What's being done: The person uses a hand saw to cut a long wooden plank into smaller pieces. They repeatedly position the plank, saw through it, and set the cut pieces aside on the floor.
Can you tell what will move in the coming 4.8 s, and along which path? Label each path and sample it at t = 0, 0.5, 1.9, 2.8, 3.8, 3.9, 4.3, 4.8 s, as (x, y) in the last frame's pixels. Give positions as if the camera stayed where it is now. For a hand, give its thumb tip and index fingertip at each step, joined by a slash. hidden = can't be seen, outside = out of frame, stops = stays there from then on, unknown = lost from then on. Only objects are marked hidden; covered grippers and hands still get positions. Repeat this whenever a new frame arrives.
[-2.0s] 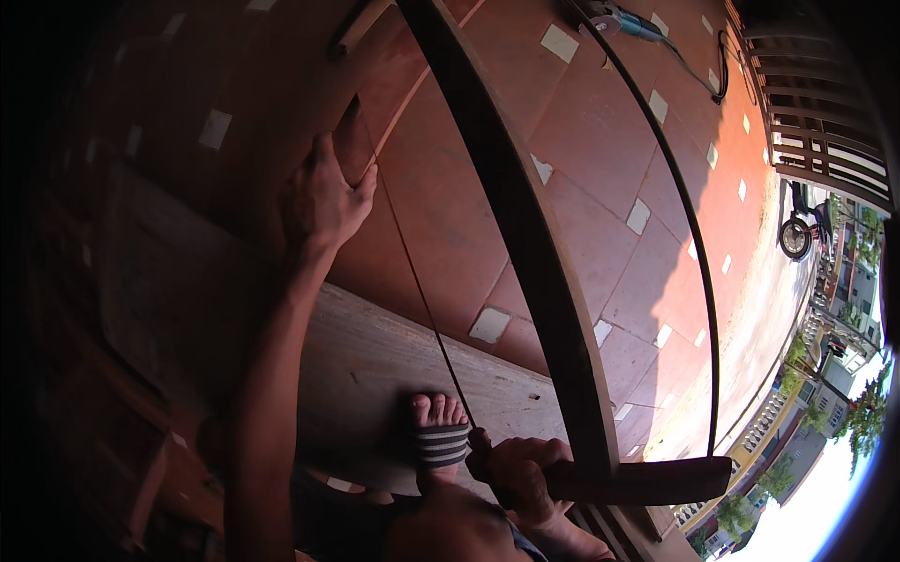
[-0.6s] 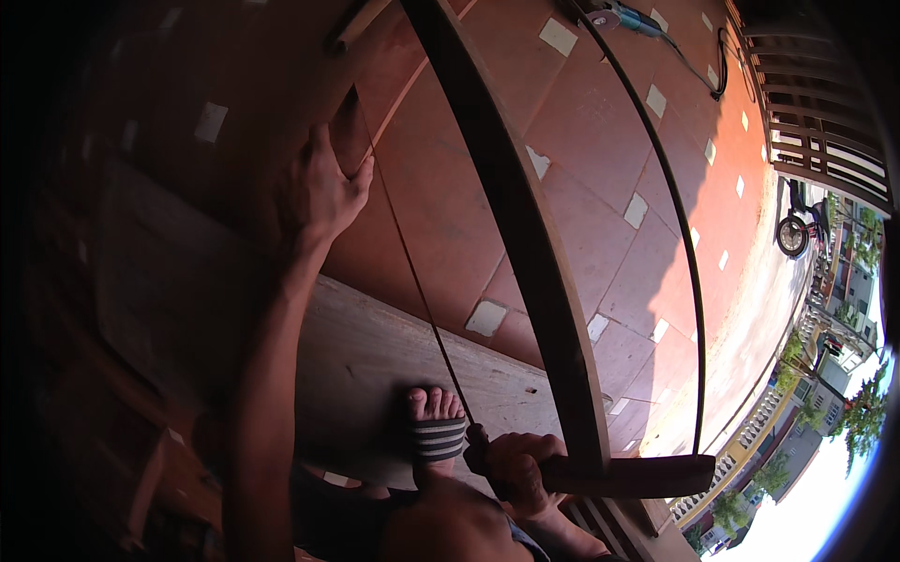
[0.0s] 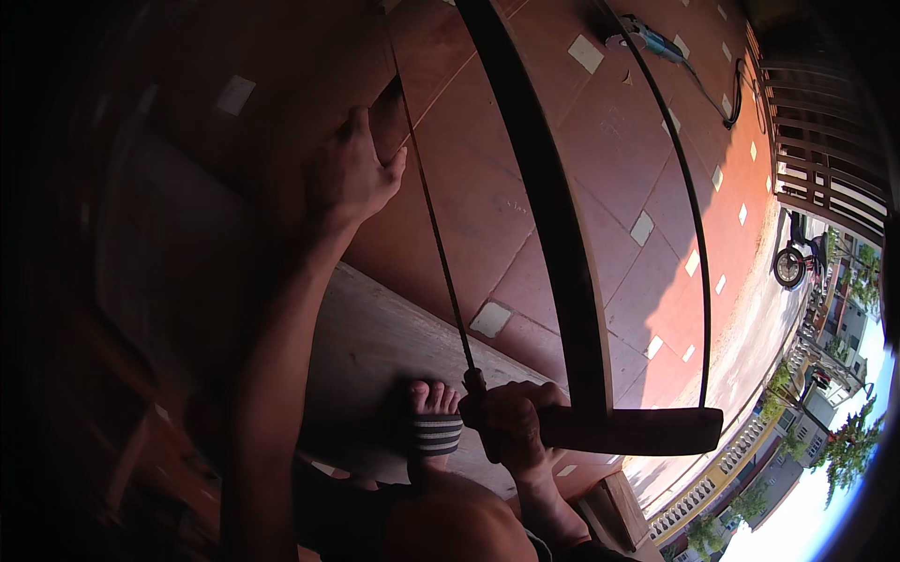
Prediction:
wooden frame saw: (541, 162) (515, 51) (502, 39) (692, 283) (675, 359) (670, 346) (663, 324) (625, 352)
long reddish wooden plank: (433, 49) (455, 53) (449, 35) (462, 64) (502, 9) (481, 8) (450, 41) (429, 52)
left hand: (401, 146)/(369, 116) (409, 144)/(379, 115) (411, 147)/(380, 128) (335, 295)/(289, 256) (320, 258)/(285, 248) (324, 253)/(288, 243) (333, 258)/(298, 244) (343, 235)/(308, 220)
right hand: (522, 401)/(516, 412) (484, 183)/(476, 206) (490, 205)/(488, 228) (600, 468)/(604, 472) (634, 431)/(633, 445) (638, 430)/(638, 445) (668, 427)/(662, 440) (607, 466)/(597, 479)

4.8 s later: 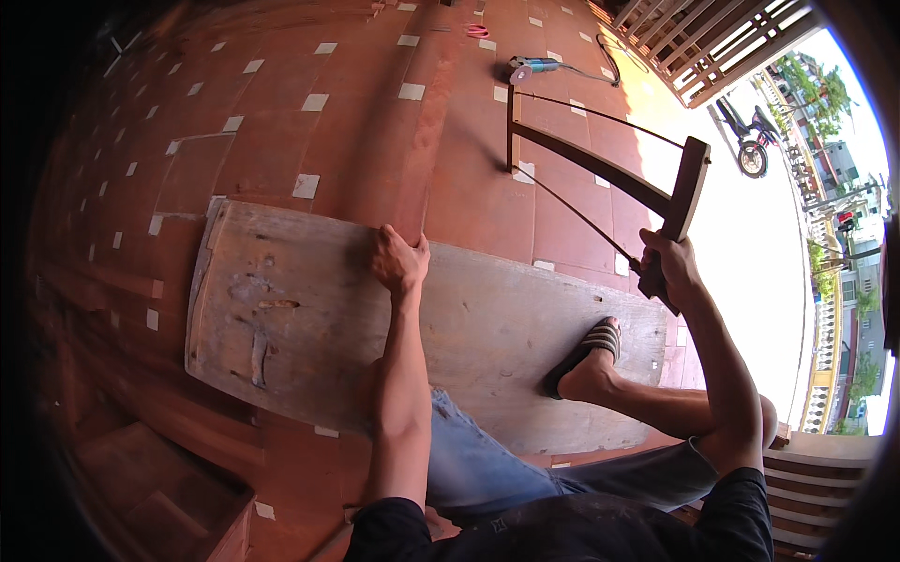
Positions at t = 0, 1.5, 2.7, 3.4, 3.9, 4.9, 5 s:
wooden frame saw: (584, 160) (452, 185) (458, 207) (457, 205) (466, 207) (454, 195) (436, 175)
long reddish wooden plank: (429, 112) (424, 138) (421, 144) (421, 145) (421, 145) (418, 139) (422, 135)
left hand: (419, 234)/(392, 233) (411, 247)/(391, 224) stops
right hand: (643, 231)/(649, 247) (503, 306)/(514, 321) (507, 315)/(508, 331) (503, 307)/(514, 323) (517, 311)/(527, 328) (493, 287)/(500, 304) (459, 250)/(464, 271)

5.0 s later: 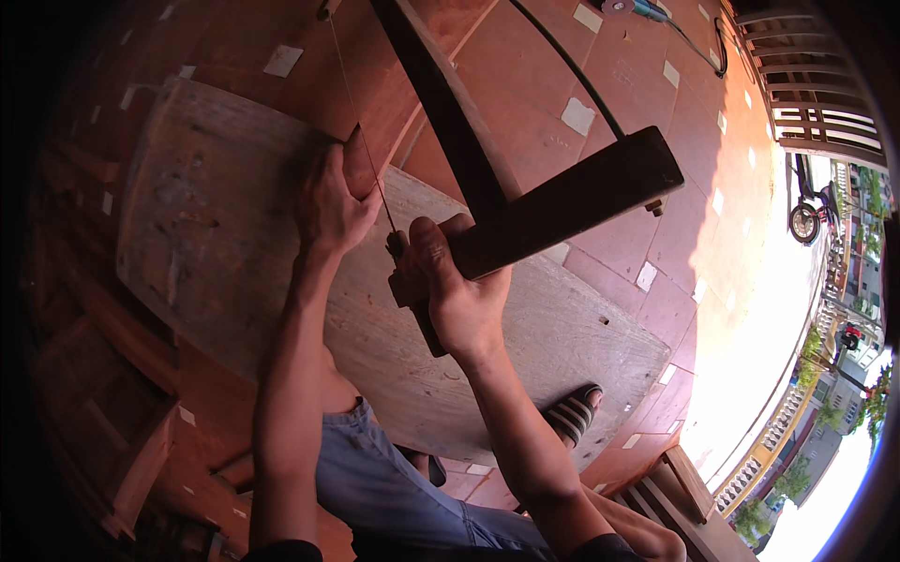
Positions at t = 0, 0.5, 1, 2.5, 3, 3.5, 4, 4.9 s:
wooden frame saw: (429, 84) (462, 159) (486, 196) (500, 209) (486, 204) (430, 112) (461, 133) (435, 89)
long reddish wooden plank: (450, 21) (440, 31) (438, 36) (391, 90) (384, 94) (385, 104) (397, 97) (414, 66)
left hand: (376, 181)/(347, 153) (373, 186)/(345, 157) (378, 182)/(346, 158) (365, 191)/(340, 156) (366, 191)/(340, 153) (371, 186)/(348, 151) (368, 188)/(345, 151) (390, 196)/(355, 146)
right hand: (426, 231)/(426, 267) (475, 370)/(479, 390) (502, 454)/(504, 463) (501, 437)/(497, 448) (481, 416)/(485, 430) (410, 236)/(414, 268) (436, 270)/(437, 294) (442, 236)/(440, 265)

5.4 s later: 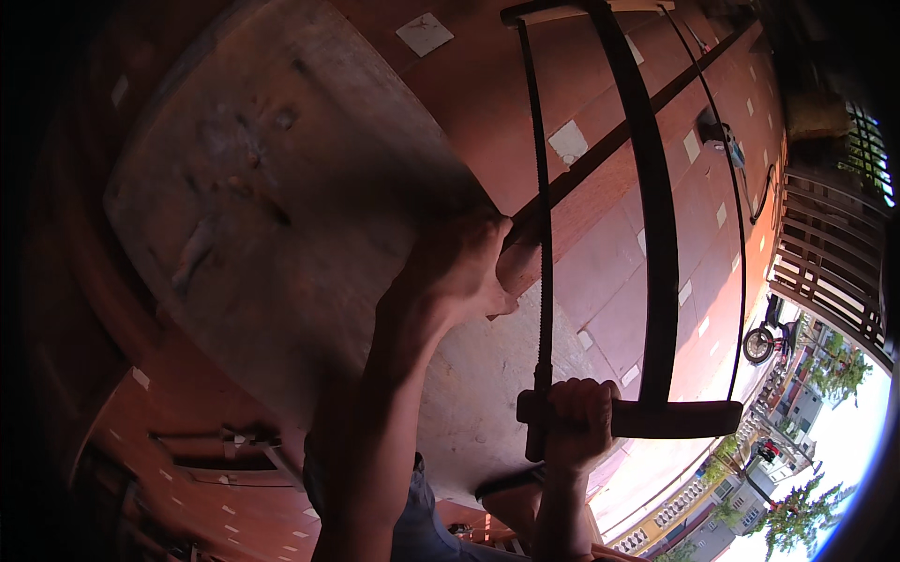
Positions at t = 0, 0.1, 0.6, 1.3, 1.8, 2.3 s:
wooden frame saw: (652, 183) (649, 177) (652, 195) (789, 314) (784, 395) (674, 351)
long reddish wooden plank: (612, 162) (605, 162) (651, 131) (713, 122) (718, 129) (708, 118)
left hand: (502, 298)/(502, 234) (500, 295)/(497, 236) (527, 247)/(509, 221) (533, 247)/(517, 205) (536, 246)/(521, 209) (528, 241)/(509, 206)
right hand: (606, 389)/(592, 415) (608, 388)/(591, 417) (606, 378)/(592, 402) (700, 444)/(678, 459) (746, 471)/(740, 482) (624, 399)/(621, 398)

